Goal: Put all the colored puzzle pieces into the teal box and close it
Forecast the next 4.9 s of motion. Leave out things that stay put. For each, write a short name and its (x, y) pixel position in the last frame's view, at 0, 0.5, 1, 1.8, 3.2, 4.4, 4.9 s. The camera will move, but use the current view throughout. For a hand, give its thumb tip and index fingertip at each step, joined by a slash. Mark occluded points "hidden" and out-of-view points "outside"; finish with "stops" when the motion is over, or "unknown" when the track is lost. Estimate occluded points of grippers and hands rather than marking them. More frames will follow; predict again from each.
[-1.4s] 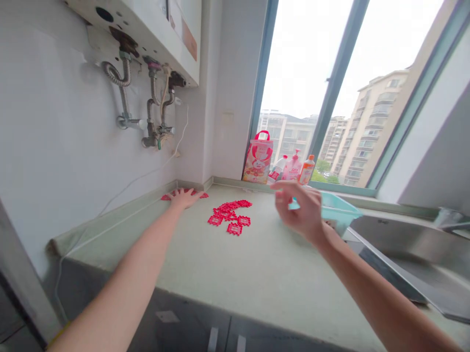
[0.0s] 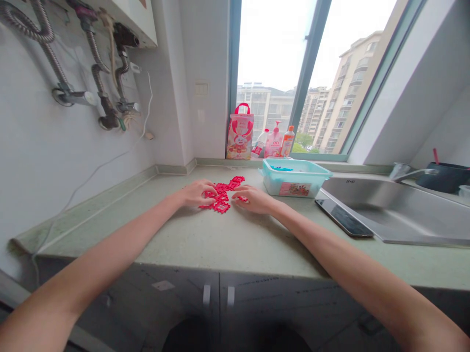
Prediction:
pile of red puzzle pieces: (222, 197) (225, 196) (228, 198) (227, 195) (229, 206) stops
left hand: (216, 200)/(218, 198) (218, 207)/(224, 193) (210, 202)/(213, 195) (212, 199)/(213, 191) (216, 195)/(213, 185) (196, 184)/(192, 181) (220, 194)/(220, 187)
right hand: (236, 201)/(231, 202) (237, 201)/(236, 205) (251, 197)/(243, 194) (230, 203)/(231, 201) (236, 205)/(232, 203) (240, 191)/(238, 184) (234, 190)/(235, 195)

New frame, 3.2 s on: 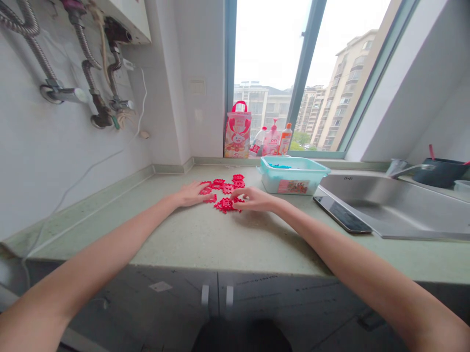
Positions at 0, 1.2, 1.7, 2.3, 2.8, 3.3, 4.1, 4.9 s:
left hand: (214, 194)/(211, 184) (193, 183)/(190, 180) (218, 193)/(218, 186) (208, 200)/(210, 191) (206, 196)/(204, 191) (223, 203)/(227, 196) (216, 199)/(216, 196) (216, 198)/(215, 195)
right hand: (234, 204)/(230, 202) (238, 189)/(236, 183) (232, 189)/(232, 193) (237, 190)/(230, 185) (239, 193)/(240, 193) (239, 194)/(241, 195) (231, 193)/(227, 189) (227, 203)/(223, 201)

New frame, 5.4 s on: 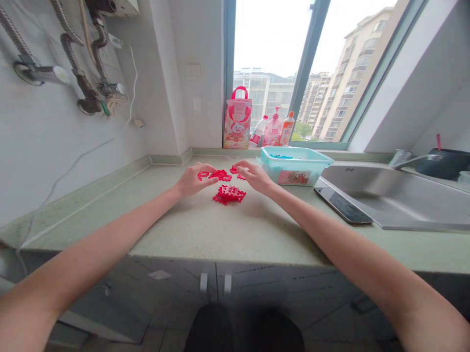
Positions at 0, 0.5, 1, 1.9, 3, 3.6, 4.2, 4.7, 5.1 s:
left hand: (219, 180)/(217, 173) (227, 194)/(229, 192) (199, 184)/(198, 174) (225, 185)/(226, 180) (208, 184)/(213, 181) (208, 186)/(210, 181) (201, 176)/(200, 170) (224, 185)/(227, 182) (213, 181)/(217, 177)
right hand: (236, 171)/(232, 171) (242, 182)/(241, 180) (233, 177)/(233, 173) (248, 211)/(252, 197) (231, 186)/(229, 180) (240, 180)/(232, 171) (240, 181)/(238, 179) (244, 184)/(239, 181) (243, 183)/(243, 183)

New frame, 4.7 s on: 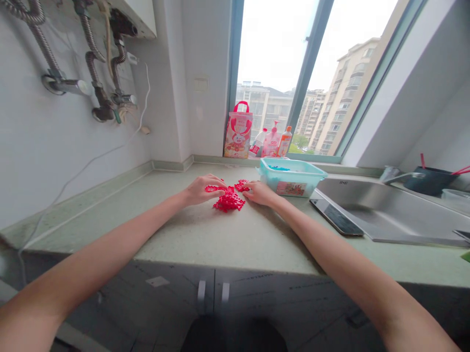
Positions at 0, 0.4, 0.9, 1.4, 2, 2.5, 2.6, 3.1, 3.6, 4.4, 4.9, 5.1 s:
left hand: (225, 193)/(228, 191) (214, 188)/(218, 186) (209, 192)/(208, 189) (211, 190)/(208, 184) (223, 191)/(224, 178) (214, 190)/(220, 184) (214, 194)/(220, 187) (214, 193)/(211, 190) (214, 193)/(217, 189) stops
right hand: (243, 193)/(238, 190) (243, 192)/(242, 192) (237, 185)/(238, 183) (229, 189)/(229, 189) (245, 193)/(240, 193) (243, 194)/(244, 195) (243, 194)/(245, 196) (243, 195)/(242, 195) (233, 184)/(231, 180) (230, 206)/(222, 190) (229, 203)/(223, 192) (230, 197)/(226, 184)

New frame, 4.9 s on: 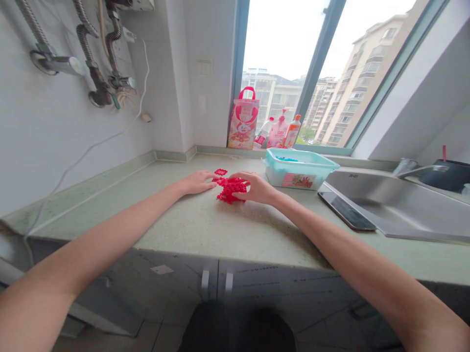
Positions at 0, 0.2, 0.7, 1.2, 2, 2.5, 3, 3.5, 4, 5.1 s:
small stack of red puzzle pieces: (235, 185) (237, 180) (308, 145) (305, 158) stops
red square puzzle piece: (220, 172) (220, 172) (220, 172) (220, 172) (220, 172) (221, 171) (220, 172) (206, 172) (217, 175) (228, 181)
red square puzzle piece: hidden hidden (251, 174) (251, 174) (248, 175) (246, 176) (246, 181) (245, 183) (247, 178) hidden
left hand: (217, 184)/(220, 180) (217, 184)/(220, 179) (217, 184)/(220, 180) (217, 185)/(220, 180) (215, 177)/(217, 173) (219, 176)/(220, 173) (221, 176)/(217, 175) (209, 176)/(205, 176) (220, 181)/(222, 174) (229, 189)/(227, 182)
right hand: (233, 194)/(227, 182) (234, 188)/(230, 175) (301, 149)/(306, 139) (311, 150)/(311, 159) (244, 183)/(241, 174) (244, 184)/(241, 183) (245, 183)/(243, 182) (246, 181)/(243, 176) (248, 183)/(245, 176) (242, 178)/(237, 175)

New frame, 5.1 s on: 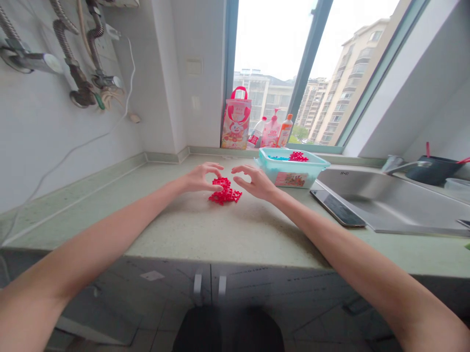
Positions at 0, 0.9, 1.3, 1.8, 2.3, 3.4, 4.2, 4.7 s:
pile of red puzzle pieces: (225, 195) (225, 195) (225, 195) (226, 195) (265, 142) (289, 155) (285, 154) (281, 154)
left hand: (222, 190)/(220, 183) (209, 173)/(209, 175) stops
right hand: (234, 179)/(229, 176) (224, 204)/(212, 184) (229, 202)/(214, 186) (228, 202)/(216, 189) (265, 150)/(265, 130) (286, 153)/(292, 148) unknown

